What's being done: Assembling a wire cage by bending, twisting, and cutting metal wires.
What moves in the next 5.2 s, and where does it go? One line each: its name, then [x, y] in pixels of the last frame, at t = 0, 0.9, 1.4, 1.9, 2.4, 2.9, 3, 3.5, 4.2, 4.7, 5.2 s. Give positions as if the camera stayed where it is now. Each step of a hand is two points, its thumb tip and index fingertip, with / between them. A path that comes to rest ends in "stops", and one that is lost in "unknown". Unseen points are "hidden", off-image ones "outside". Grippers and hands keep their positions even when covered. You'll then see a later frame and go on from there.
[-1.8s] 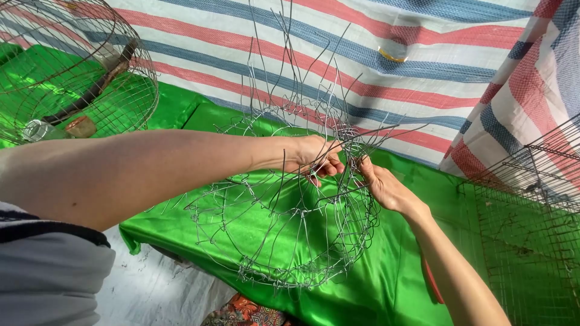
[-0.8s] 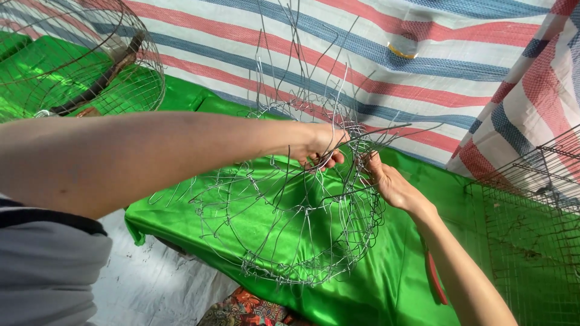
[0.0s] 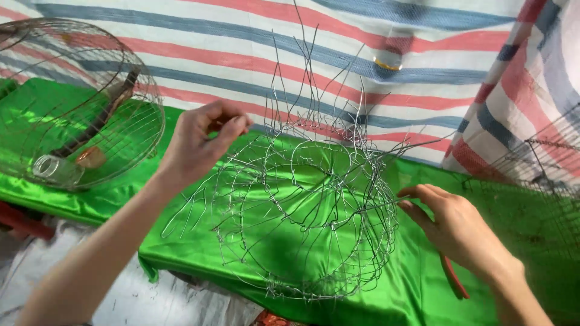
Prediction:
unfinished silver wire cage: [308, 206] [302, 198] [302, 201] [301, 204] [306, 206] [306, 206] [304, 208] [308, 206] [303, 196] [310, 195] [317, 198]
left hand: [244, 123]/[249, 124] [274, 157]/[300, 158] [277, 160]/[292, 159] [274, 155]/[293, 157] [260, 153]/[280, 143] [246, 180]/[252, 147] [227, 165]/[231, 136] [189, 184]/[207, 173] [209, 211]/[216, 204] [185, 185]/[196, 177] [241, 168]/[251, 146]
right hand: [400, 208]/[400, 198] [363, 202]/[355, 163] [362, 201]/[349, 148] [363, 202]/[347, 146] [364, 206]/[358, 155] [364, 213]/[358, 164] [372, 231]/[367, 168] [410, 224]/[399, 207] [389, 225]/[385, 218] [384, 229]/[382, 223] [382, 233]/[379, 226]

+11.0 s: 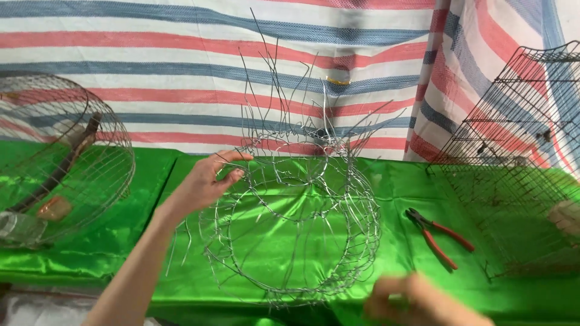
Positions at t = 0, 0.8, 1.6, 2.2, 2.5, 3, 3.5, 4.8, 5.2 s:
left hand: [243, 175]/[251, 159] [271, 139]/[281, 140] [317, 147]/[311, 148] [327, 155]/[325, 159] [327, 159]/[322, 163] [324, 161]/[315, 165] [324, 164]/[314, 167] [320, 160]/[315, 164] [321, 157]/[317, 164]
right hand: outside/[360, 308] [360, 157]/[352, 154] [361, 167]/[349, 164] [358, 165]/[347, 162] [372, 162]/[344, 146] [363, 171]/[353, 161] [354, 183]/[347, 172] [336, 180]/[344, 189] [335, 179]/[344, 188]

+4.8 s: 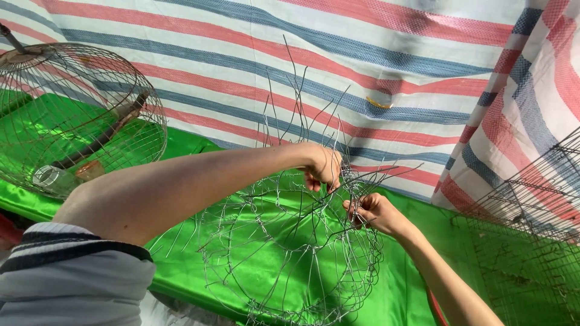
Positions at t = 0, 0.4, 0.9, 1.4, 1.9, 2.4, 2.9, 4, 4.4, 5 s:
left hand: [334, 188]/[329, 190] [335, 185]/[330, 191] [334, 190]/[335, 183] [335, 196]/[325, 191] [332, 189]/[326, 191] [328, 189]/[327, 193] [328, 190]/[339, 188] [334, 188]/[327, 193] [335, 188]/[328, 193] [309, 185]/[331, 176]
right hand: [346, 211]/[352, 223] [345, 210]/[353, 221] [348, 211]/[355, 224] [350, 213]/[355, 222] [351, 211]/[358, 220] [351, 211]/[358, 222] [356, 214]/[362, 223] [354, 214]/[361, 223] [355, 214]/[361, 222] [360, 226]/[357, 220]

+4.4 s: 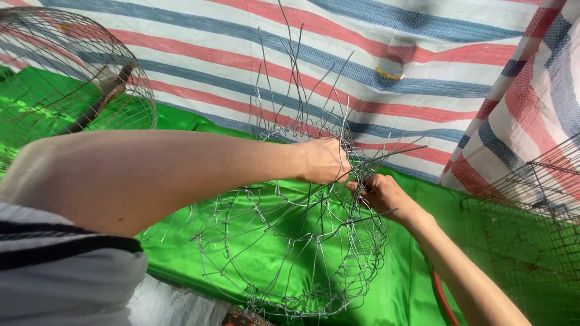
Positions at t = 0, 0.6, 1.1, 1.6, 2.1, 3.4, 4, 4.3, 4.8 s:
unfinished silver wire cage: [295, 224] [293, 227] [287, 226] [287, 226] [285, 224] [283, 220] [286, 218] stops
left hand: [335, 168]/[326, 172] [304, 165]/[329, 155] [245, 135]/[245, 139] [276, 154]/[282, 152] [283, 158]/[288, 156] [282, 151]/[296, 152] stops
right hand: [356, 195]/[361, 203] [360, 209]/[357, 202] [365, 194]/[361, 182] [365, 195]/[366, 170] [357, 180]/[345, 142] [328, 171]/[345, 168] [330, 183]/[343, 170] [333, 185]/[339, 182] [333, 181]/[331, 186]

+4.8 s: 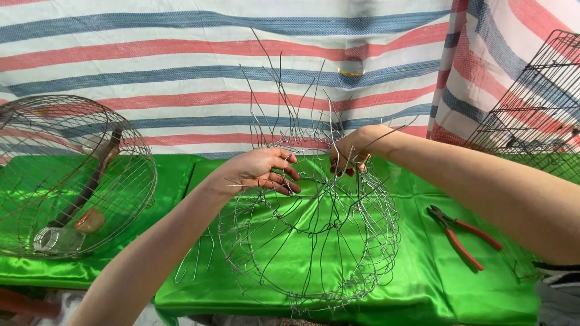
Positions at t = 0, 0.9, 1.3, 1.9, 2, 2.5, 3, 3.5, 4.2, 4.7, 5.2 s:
unfinished silver wire cage: [310, 222] [310, 221] [310, 222] [311, 223] [309, 222] [310, 222] [311, 222] [323, 218] [326, 217] [317, 216] [315, 214]
left hand: [287, 163]/[297, 161] [292, 155]/[296, 156] [292, 160]/[303, 160] [291, 157]/[302, 155] [289, 159]/[300, 156] [287, 158]/[296, 155] [283, 146]/[287, 144] [243, 133]/[257, 126] [267, 230]/[249, 190] [259, 220]/[243, 183] [242, 201]/[243, 164]
right hand: [338, 175]/[337, 180] [319, 159]/[307, 154] [320, 156]/[308, 157] [319, 153]/[308, 149] [319, 154]/[303, 148] [322, 155]/[309, 152] [314, 129]/[313, 153] [386, 114]/[361, 114] [364, 177]/[361, 143] [366, 181]/[351, 137] [373, 171]/[359, 128]

